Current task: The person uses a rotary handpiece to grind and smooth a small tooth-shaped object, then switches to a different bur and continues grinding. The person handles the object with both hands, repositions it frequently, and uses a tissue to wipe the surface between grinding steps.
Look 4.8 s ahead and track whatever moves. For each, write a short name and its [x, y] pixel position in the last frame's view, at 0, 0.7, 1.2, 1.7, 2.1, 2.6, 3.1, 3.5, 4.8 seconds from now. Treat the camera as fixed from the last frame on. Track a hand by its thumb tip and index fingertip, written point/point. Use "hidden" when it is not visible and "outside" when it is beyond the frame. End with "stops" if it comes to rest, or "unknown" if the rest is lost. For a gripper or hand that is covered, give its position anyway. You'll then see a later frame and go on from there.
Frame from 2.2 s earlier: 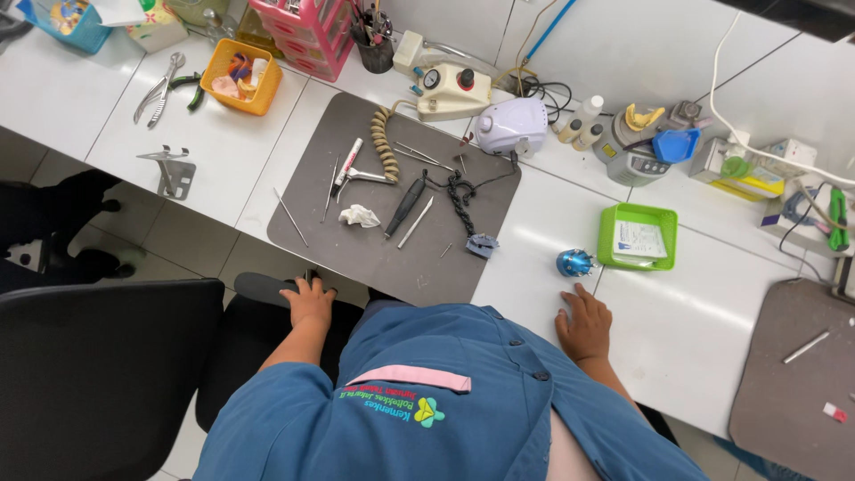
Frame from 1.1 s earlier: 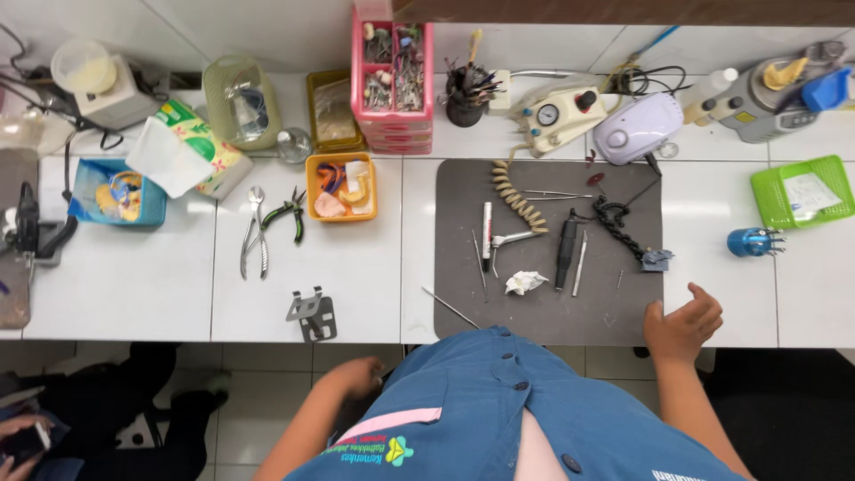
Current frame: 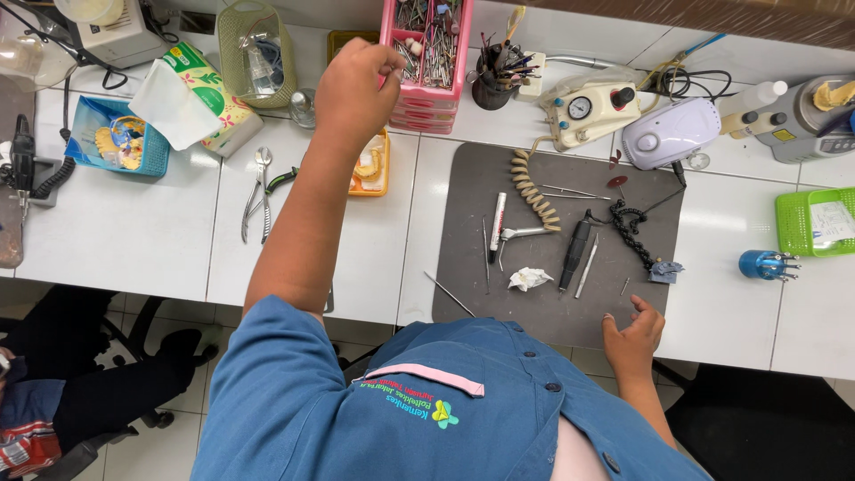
bur with light blue tip: hidden hidden hidden [446, 66] [617, 332] hidden hidden hidden hidden
left hand: [401, 67]/[406, 58] [417, 53]/[418, 36] [450, 58]/[456, 35] [489, 59]/[486, 49] [636, 353]/[630, 341] [424, 390]/[407, 399] [453, 338]/[441, 340] [466, 357]/[455, 353] [459, 304]/[452, 292]
right hand: [600, 303]/[638, 277] [603, 303]/[635, 278] [616, 315]/[641, 288] [649, 336]/[659, 316] [629, 338]/[613, 344] [637, 434]/[633, 457] [591, 444]/[584, 460] [626, 480]/outside [623, 402]/[620, 404]

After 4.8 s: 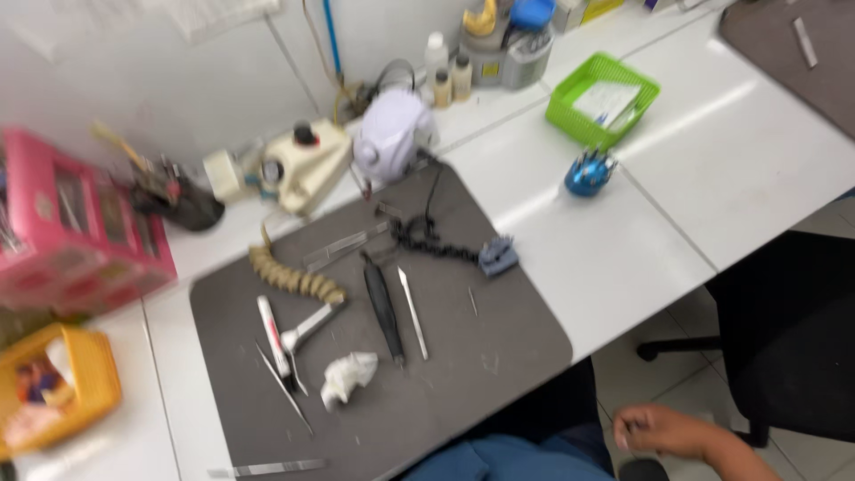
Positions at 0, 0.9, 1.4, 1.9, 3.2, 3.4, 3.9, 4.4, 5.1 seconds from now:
black rotary handpiece: [382, 307] [382, 307] [382, 307] [388, 298] [428, 342] [422, 283] [412, 243] [408, 236] [412, 262]
bur with light blue tip: hidden hidden hidden hidden [353, 331] [353, 331] [353, 331] [358, 325] [319, 324]
thin metal bur: hidden [407, 362] [407, 362] [389, 358] [375, 300] [373, 291] hidden hidden [334, 351]

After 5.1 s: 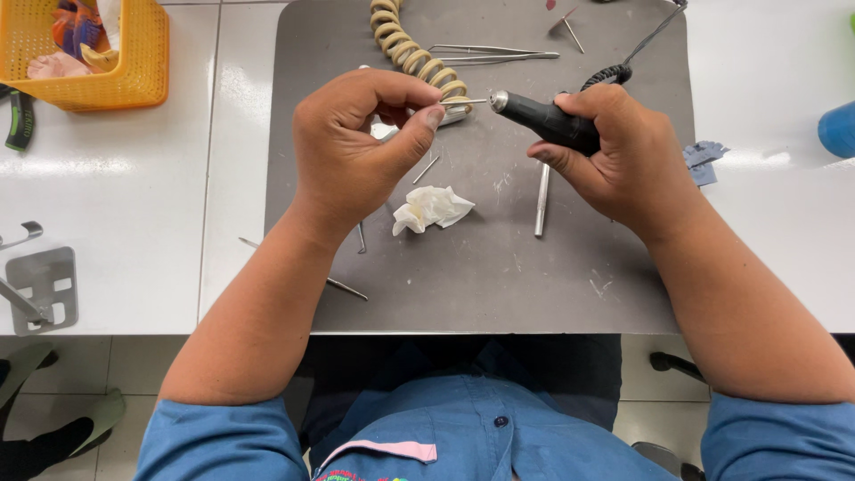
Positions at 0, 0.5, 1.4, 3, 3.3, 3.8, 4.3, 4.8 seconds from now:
black rotary handpiece: [553, 123] [555, 133] [546, 144] hidden hidden hidden [610, 62] [572, 138]
bur with light blue tip: [461, 102] [459, 112] [465, 135] hidden hidden hidden [569, 51] [536, 121]
left hand: [435, 108]/[431, 102] [436, 115]/[434, 112] [451, 136]/[437, 86] [753, 145]/[782, 120] unknown

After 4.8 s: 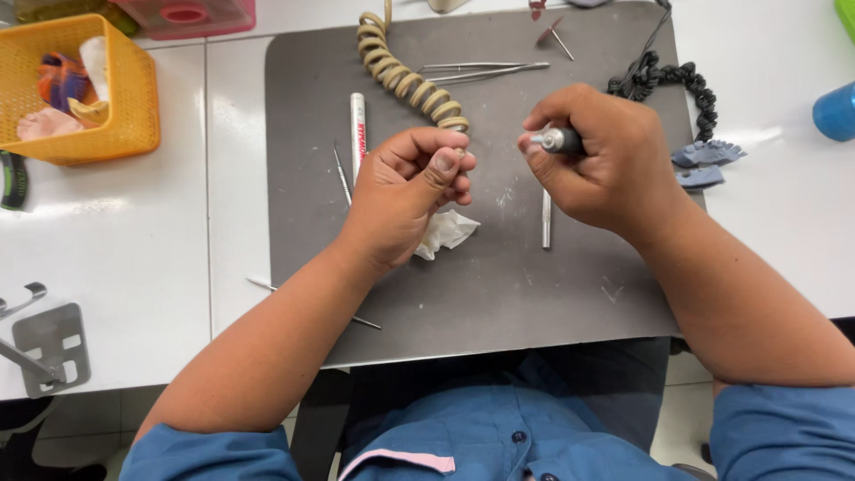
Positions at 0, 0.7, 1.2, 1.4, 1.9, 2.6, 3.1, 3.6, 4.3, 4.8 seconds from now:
black rotary handpiece: [566, 140] outside [567, 69] [536, 134] [526, 166] stops
bur with light blue tip: [537, 139] outside [541, 51] [505, 141] [500, 183] [497, 181] [494, 184] [496, 184] [501, 175] [493, 175]
small tooth-shaped crown: [458, 152] [442, 120] [459, 139] [467, 160] [478, 178] [477, 182] [480, 185] [481, 186] [478, 174] [474, 182]
left hand: [448, 153]/[459, 143] [430, 116]/[447, 104] [449, 142]/[464, 127] [455, 160]/[470, 146] [466, 176]/[487, 171] [472, 181]/[480, 174] [475, 184]/[482, 177] [476, 184]/[483, 181] [470, 184]/[471, 172] [467, 192]/[467, 177]
right hand: [525, 136]/[540, 119] outside [539, 79]/[556, 70] [482, 169]/[538, 137] [472, 190]/[532, 160] [475, 181]/[541, 160] [468, 188]/[538, 163] [472, 192]/[540, 165] stops

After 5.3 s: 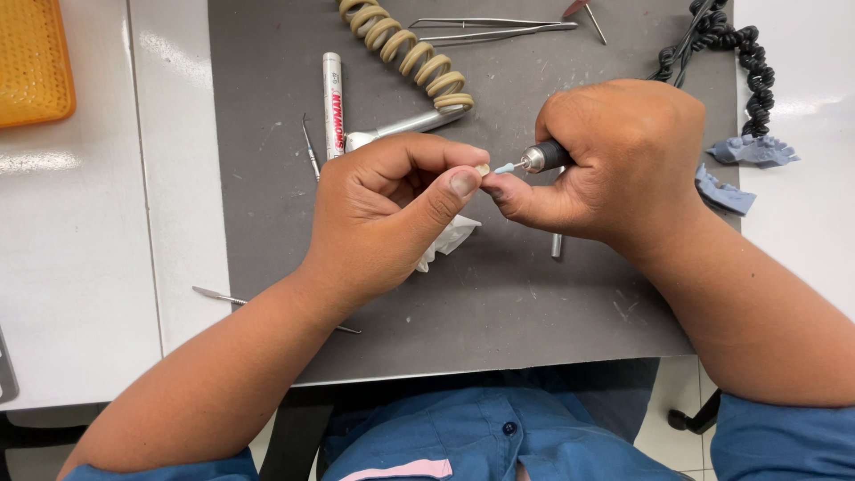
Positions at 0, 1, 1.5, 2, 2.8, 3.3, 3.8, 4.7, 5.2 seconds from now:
black rotary handpiece: [548, 156] [549, 163] [545, 211] [551, 169] [542, 172] stops
bur with light blue tip: [506, 168] [508, 180] [518, 247] [513, 189] [504, 187] [504, 186] [502, 183] stops
small tooth-shaped crown: [482, 170] [478, 170] [482, 179] [486, 189] [487, 197] [486, 193] stops
left hand: [467, 179]/[477, 162] [468, 180]/[472, 168] [471, 173]/[482, 157] [477, 199]/[472, 186] [482, 206]/[473, 197] [482, 204]/[477, 195] [479, 201]/[474, 191] stops
right hand: [475, 182]/[564, 154] [489, 174]/[561, 155] [490, 170]/[496, 157] [487, 199]/[562, 161] [474, 201]/[558, 169] [476, 199]/[560, 171] [477, 196]/[565, 172] stops

